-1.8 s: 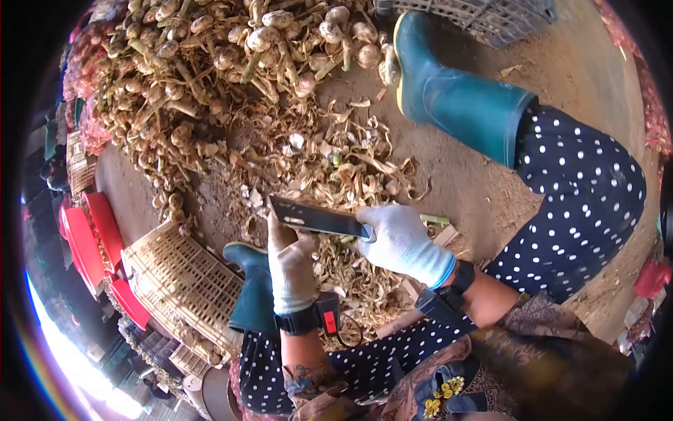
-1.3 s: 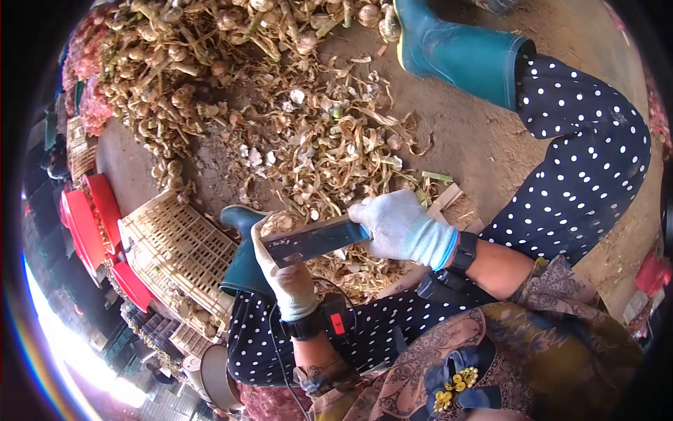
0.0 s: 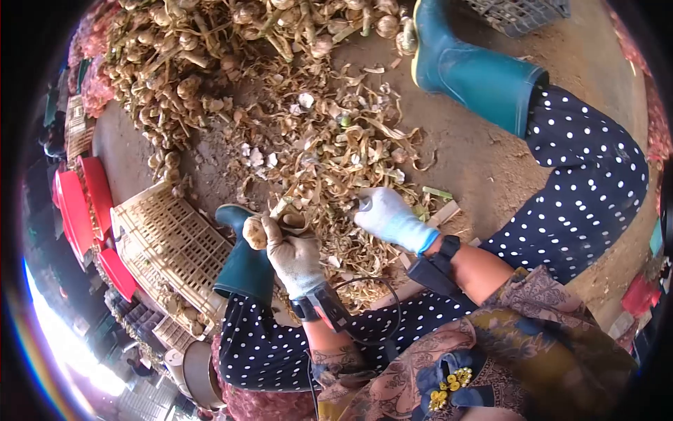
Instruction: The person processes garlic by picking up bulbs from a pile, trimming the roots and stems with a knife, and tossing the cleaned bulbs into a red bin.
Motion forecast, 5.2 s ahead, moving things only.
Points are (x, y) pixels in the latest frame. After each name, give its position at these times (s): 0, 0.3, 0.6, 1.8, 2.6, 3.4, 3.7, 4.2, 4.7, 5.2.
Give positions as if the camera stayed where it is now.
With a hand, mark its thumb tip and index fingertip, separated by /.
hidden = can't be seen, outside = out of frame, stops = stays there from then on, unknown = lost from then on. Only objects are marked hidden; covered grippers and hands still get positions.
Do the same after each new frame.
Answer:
broad knife with blue handle: (342, 193) (352, 163) (363, 139) (310, 257) (331, 206) (346, 158) (365, 135) (330, 170) (302, 263) (344, 193)
garlic bulb with stalk: (256, 232) (199, 269) hidden hidden hidden hidden hidden hidden hidden hidden
garlic bulb with stalk: outside outside outside outside outside outside (294, 0) (288, 160) (266, 243) (282, 247)
left hand: (263, 219)/(266, 214) (188, 262)/(196, 250) (212, 52)/(205, 45) (293, 266)/(270, 224) (288, 223)/(288, 216) (158, 124)/(168, 113) outside (311, 172)/(291, 147) (284, 272)/(250, 232) (306, 262)/(272, 222)
right hand: (360, 209)/(360, 206) (366, 199)/(364, 191) (365, 185)/(371, 183) (358, 254)/(357, 237) (355, 233)/(362, 229) (366, 193)/(366, 188) (368, 172)/(370, 170) (367, 203)/(371, 198) (360, 260)/(358, 239) (380, 207)/(379, 203)

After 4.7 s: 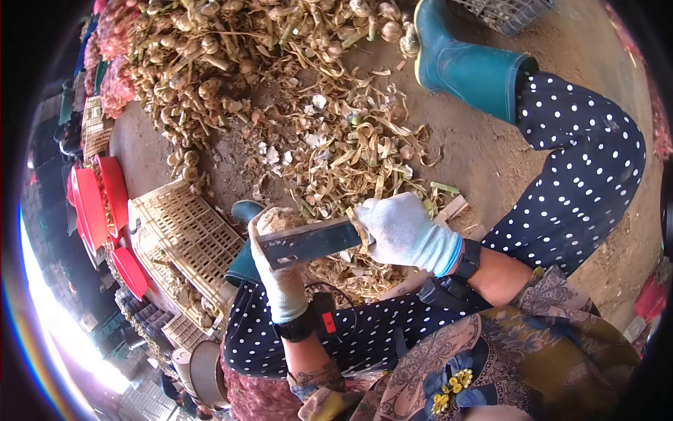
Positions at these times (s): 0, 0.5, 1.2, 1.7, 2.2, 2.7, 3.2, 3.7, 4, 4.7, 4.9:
broad knife with blue handle: (311, 242) (354, 185) (338, 176) (364, 173) (372, 130) (389, 121) (377, 127) (325, 233) (334, 226) (339, 178) (345, 166)
garlic bulb with stalk: (278, 223) (293, 226) (294, 209) (194, 280) hidden hidden hidden hidden hidden hidden hidden
garlic bulb with stalk: hidden hidden hidden hidden hidden (332, 131) (323, 135) (291, 213) (305, 206) (282, 214) (287, 211)
left hand: (293, 243)/(263, 211) (313, 235)/(284, 201) (312, 199)/(306, 190) (200, 258)/(194, 246) (300, 26)/(290, 28) (322, 165)/(308, 155) (327, 137)/(317, 129) (294, 221)/(281, 199) (308, 223)/(284, 203) (300, 204)/(297, 197) (300, 200)/(304, 191)
right hand: (366, 240)/(364, 220) (388, 197)/(387, 194) (359, 208)/(366, 204) (373, 193)/(374, 189) (376, 166)/(379, 165) (388, 165)/(393, 168) (383, 170)/(392, 169) (379, 232)/(376, 216) (378, 226)/(374, 214) (361, 209)/(366, 206) (370, 216)/(373, 212)

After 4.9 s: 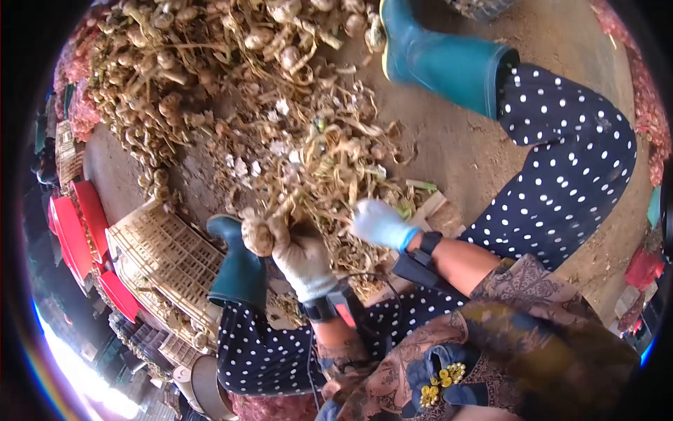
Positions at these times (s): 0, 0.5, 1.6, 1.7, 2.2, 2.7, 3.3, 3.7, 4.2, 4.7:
broad knife with blue handle: (312, 182) (324, 151) (344, 175) (346, 177) (290, 264) (303, 254) (313, 209) (323, 181) (336, 148) (355, 129)
garlic bulb with stalk: (259, 38) (259, 38) (268, 121) (261, 140) (256, 248) (272, 236) (241, 251) (239, 249) hidden hidden
garlic bulb with stalk: (290, 57) (290, 57) (290, 57) (290, 57) (290, 57) (290, 57) (290, 57) (290, 57) (290, 57) (279, 100)
left hand: (269, 222)/(272, 211) (158, 223)/(158, 199) (284, 130)/(268, 104) (280, 148)/(258, 125) (281, 278)/(247, 233) (288, 260)/(262, 225) (258, 240)/(252, 229) (246, 237)/(247, 225) (161, 196)/(158, 181) (306, 74)/(303, 56)
right hand: (345, 226)/(347, 221) (342, 193)/(341, 186) (356, 180)/(358, 176) (349, 191)/(347, 184) (345, 253)/(340, 238) (348, 242)/(343, 231) (335, 235)/(339, 226) (347, 224)/(353, 222) (344, 192)/(350, 187) (350, 173)/(361, 174)

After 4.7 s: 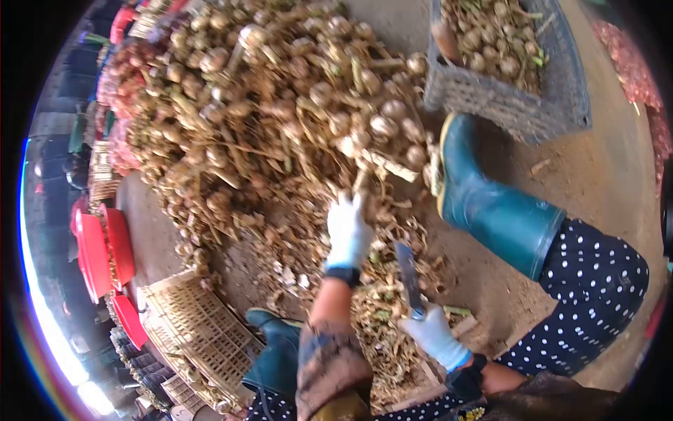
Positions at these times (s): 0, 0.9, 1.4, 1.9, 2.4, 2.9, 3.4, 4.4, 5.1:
broad knife with blue handle: (409, 279) (348, 395) (349, 381) (374, 320) (355, 352) (374, 318) (418, 270) (352, 375) (365, 337)
garlic bulb with stalk: (354, 252) (325, 388) (331, 367) (307, 394) (307, 356) (221, 393) hidden hidden hidden
garlic bulb with stalk: (352, 144) (352, 144) (352, 144) (352, 144) (352, 144) (352, 144) (330, 182) (333, 378) (315, 377)
left hand: (365, 212)/(363, 192) (335, 409)/(316, 373) (325, 388)/(317, 356) (325, 403)/(309, 387) (330, 353)/(317, 346) (220, 385)/(216, 374) (343, 201)/(335, 191) (336, 391)/(315, 357) (325, 365)/(316, 349)
right hand: (401, 320)/(411, 320) (388, 390)/(387, 381) (389, 376)/(387, 368) (405, 339)/(406, 334) (377, 372)/(385, 369) (393, 350)/(392, 340) (407, 312)/(413, 311) (392, 371)/(390, 364) (393, 358)/(395, 354)

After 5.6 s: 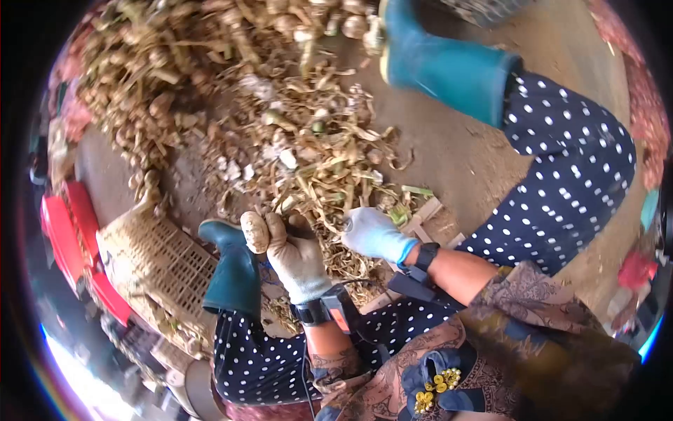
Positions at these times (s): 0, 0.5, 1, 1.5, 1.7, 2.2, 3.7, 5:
broad knife with blue handle: (314, 179) (322, 161) (346, 139) (293, 205) (291, 259) (302, 254) (308, 179) (286, 258)
garlic bulb with stalk: hidden hidden (237, 25) (247, 188) (247, 244) (265, 253) hidden hidden
left hand: (269, 216)/(265, 212) (122, 221)/(121, 204) (248, 22)/(232, 24) (266, 201)/(249, 176) (254, 268)/(236, 231) (276, 265)/(259, 247) (128, 306)/(125, 292) (257, 257)/(244, 235)
right hand: (348, 226)/(349, 221) (334, 204)/(337, 198) (343, 177)/(349, 179) (345, 215)/(346, 206) (346, 251)/(343, 240) (348, 246)/(342, 237) (331, 218)/(332, 210) (341, 254)/(337, 237)

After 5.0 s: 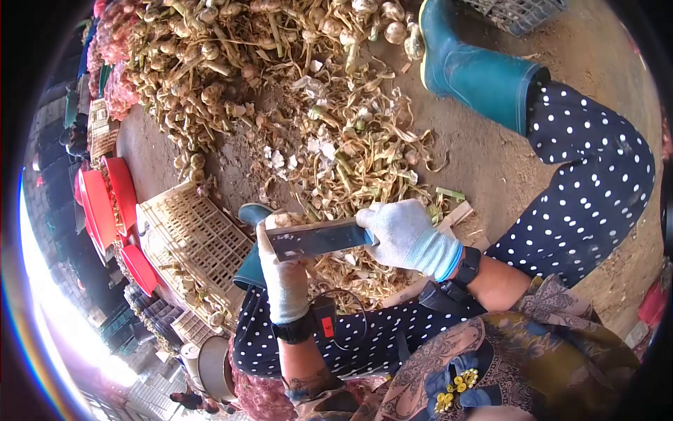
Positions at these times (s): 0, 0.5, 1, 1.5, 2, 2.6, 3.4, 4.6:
broad knife with blue handle: (319, 239) (347, 216) (336, 195) (346, 177) (355, 158) (380, 135) (319, 247) hidden
garlic bulb with stalk: (281, 222) (296, 234) (272, 227) (275, 228) hidden hidden hidden hidden
garlic bulb with stalk: hidden hidden hidden hidden hidden (291, 52) (282, 232) (295, 219)
left hand: (293, 233)/(283, 213) (310, 241)/(289, 220) (287, 227)/(270, 211) (273, 230)/(272, 221) (180, 144)/(176, 138) (295, 56)/(280, 50) (280, 237)/(278, 217) (304, 207)/(303, 204)
right hand: (369, 240)/(367, 225) (387, 222)/(386, 218) (365, 222)/(365, 215) (372, 214)/(376, 214) (365, 193)/(368, 188) (379, 169)/(386, 171) (369, 242)/(366, 230) (372, 222)/(375, 220)

